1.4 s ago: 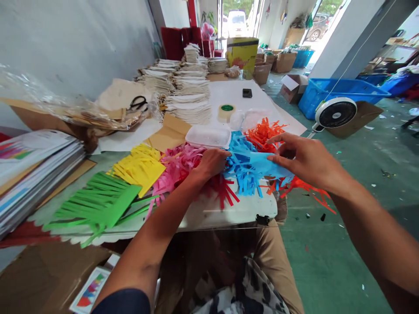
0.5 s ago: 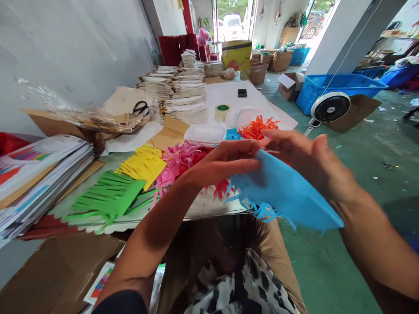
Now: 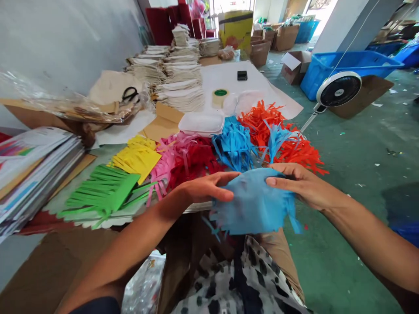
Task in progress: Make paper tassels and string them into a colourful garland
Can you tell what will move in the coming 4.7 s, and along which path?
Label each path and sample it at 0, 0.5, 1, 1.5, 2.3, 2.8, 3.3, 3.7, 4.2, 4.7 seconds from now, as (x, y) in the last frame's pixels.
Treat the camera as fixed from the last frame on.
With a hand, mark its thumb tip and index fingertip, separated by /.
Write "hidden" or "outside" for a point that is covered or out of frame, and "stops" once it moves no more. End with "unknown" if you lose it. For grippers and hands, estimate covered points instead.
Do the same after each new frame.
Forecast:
light blue fringed tissue paper: (254, 202) (250, 193) (247, 189) (244, 189) (243, 187) (247, 187) (239, 187) (250, 194) (247, 191) (244, 190)
left hand: (236, 194)/(245, 186) (253, 222)/(249, 187) (242, 206)/(248, 200) (232, 186)/(229, 190) (234, 181)/(235, 174) (248, 213)/(255, 195) (216, 191)/(213, 192) (249, 212)/(251, 199) (237, 190)/(232, 194) (236, 189)/(232, 189)
right hand: (267, 183)/(266, 187) (255, 184)/(255, 179) (259, 209)/(252, 201) (256, 186)/(259, 187) (255, 184)/(262, 182) (283, 179)/(272, 169) (262, 205)/(258, 197) (268, 205)/(261, 201) (263, 189)/(265, 191) (261, 194)/(254, 186)

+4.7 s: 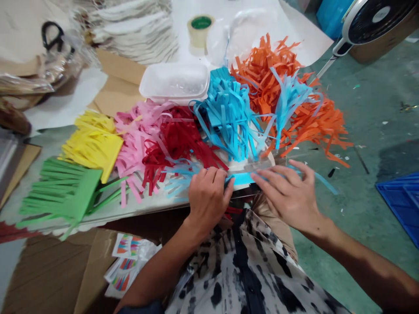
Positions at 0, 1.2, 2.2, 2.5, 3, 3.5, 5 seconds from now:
light blue fringed tissue paper: (242, 179) (250, 174) (251, 172) (248, 174) (250, 174) (245, 174) (224, 233)
left hand: (231, 178)/(227, 177) (244, 178)/(242, 180) (243, 179)/(248, 174) (226, 184)/(234, 181) (246, 176)/(244, 177) (234, 173)/(228, 177) (240, 212)/(241, 211)
right hand: (264, 183)/(254, 174) (262, 176)/(264, 173) (259, 170)/(260, 166) (273, 180)/(261, 176) (261, 174)/(260, 171) (259, 169)/(261, 168) (253, 194)/(238, 200)

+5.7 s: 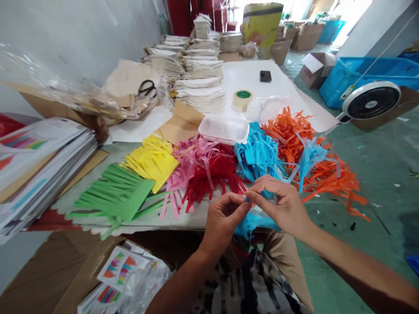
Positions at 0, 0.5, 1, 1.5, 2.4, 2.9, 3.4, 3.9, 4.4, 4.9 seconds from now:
light blue fringed tissue paper: (251, 220) (228, 212) (233, 206) (238, 214) (248, 221) (279, 219) (315, 141) (311, 152) stops
left hand: (252, 202)/(246, 206) (234, 188)/(230, 185) (231, 192)/(231, 194) (250, 211)/(252, 212) (267, 224)/(262, 220) (282, 221)/(279, 236) (242, 196)/(245, 195) (220, 163)/(224, 165) (211, 171)/(220, 167) (182, 160)/(190, 161)
right hand: (247, 192)/(249, 198) (231, 137)/(229, 135) (234, 170)/(233, 172) (253, 205)/(253, 206) (269, 222)/(264, 218) (299, 204)/(296, 206) (317, 161)/(310, 155) (245, 176)/(242, 177) (226, 177)/(226, 181) (226, 232)/(228, 240)

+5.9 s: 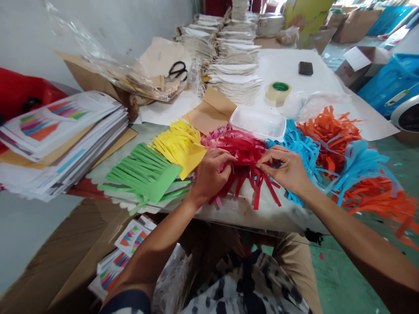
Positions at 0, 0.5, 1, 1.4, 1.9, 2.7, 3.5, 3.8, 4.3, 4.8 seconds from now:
red fringed tissue paper: (244, 162) (245, 162) (246, 159) (273, 165) outside outside (311, 219) (312, 229) (304, 224) (302, 221)
left hand: (229, 163)/(237, 161) (231, 167)/(245, 148) (246, 166)/(248, 140) (235, 160)/(247, 141) outside outside/(347, 306) (298, 245)/(303, 219) (289, 244)/(301, 235) (278, 221)/(273, 226) (277, 217)/(279, 208)
right hand: (258, 163)/(260, 166) (258, 164)/(253, 165) (258, 162)/(251, 165) (307, 167)/(308, 166) outside outside (320, 216)/(322, 211) (314, 252)/(302, 229) (315, 226)/(313, 228) (309, 224)/(314, 224)

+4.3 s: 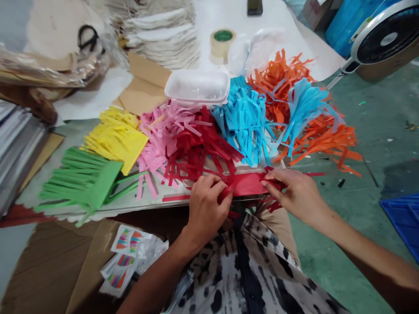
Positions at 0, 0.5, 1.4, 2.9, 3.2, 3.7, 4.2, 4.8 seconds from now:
red fringed tissue paper: (246, 184) (245, 183) (239, 185) (252, 179) (252, 180) (255, 183) (252, 182) (246, 184)
left hand: (230, 188)/(227, 194) (230, 184)/(230, 175) (208, 199)/(219, 202) (244, 190)/(250, 184) (248, 194)/(250, 185) (245, 205)/(253, 191) (244, 204)/(251, 194) (235, 192)/(232, 192)
right hand: (265, 182)/(266, 184) (262, 181)/(267, 180) (270, 200)/(261, 193) (264, 187)/(260, 185) (270, 191)/(262, 184) (284, 197)/(276, 194) (272, 201)/(262, 193) (263, 187)/(264, 189)

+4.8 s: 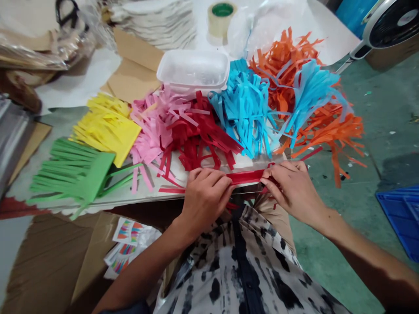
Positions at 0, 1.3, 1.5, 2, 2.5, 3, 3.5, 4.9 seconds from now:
left hand: (235, 185)/(231, 185) (241, 187)/(249, 179) (219, 187)/(231, 185) (248, 181)/(250, 176) (245, 179)/(245, 178) (230, 173)/(223, 178) (228, 179)/(237, 179) (233, 170)/(230, 169)

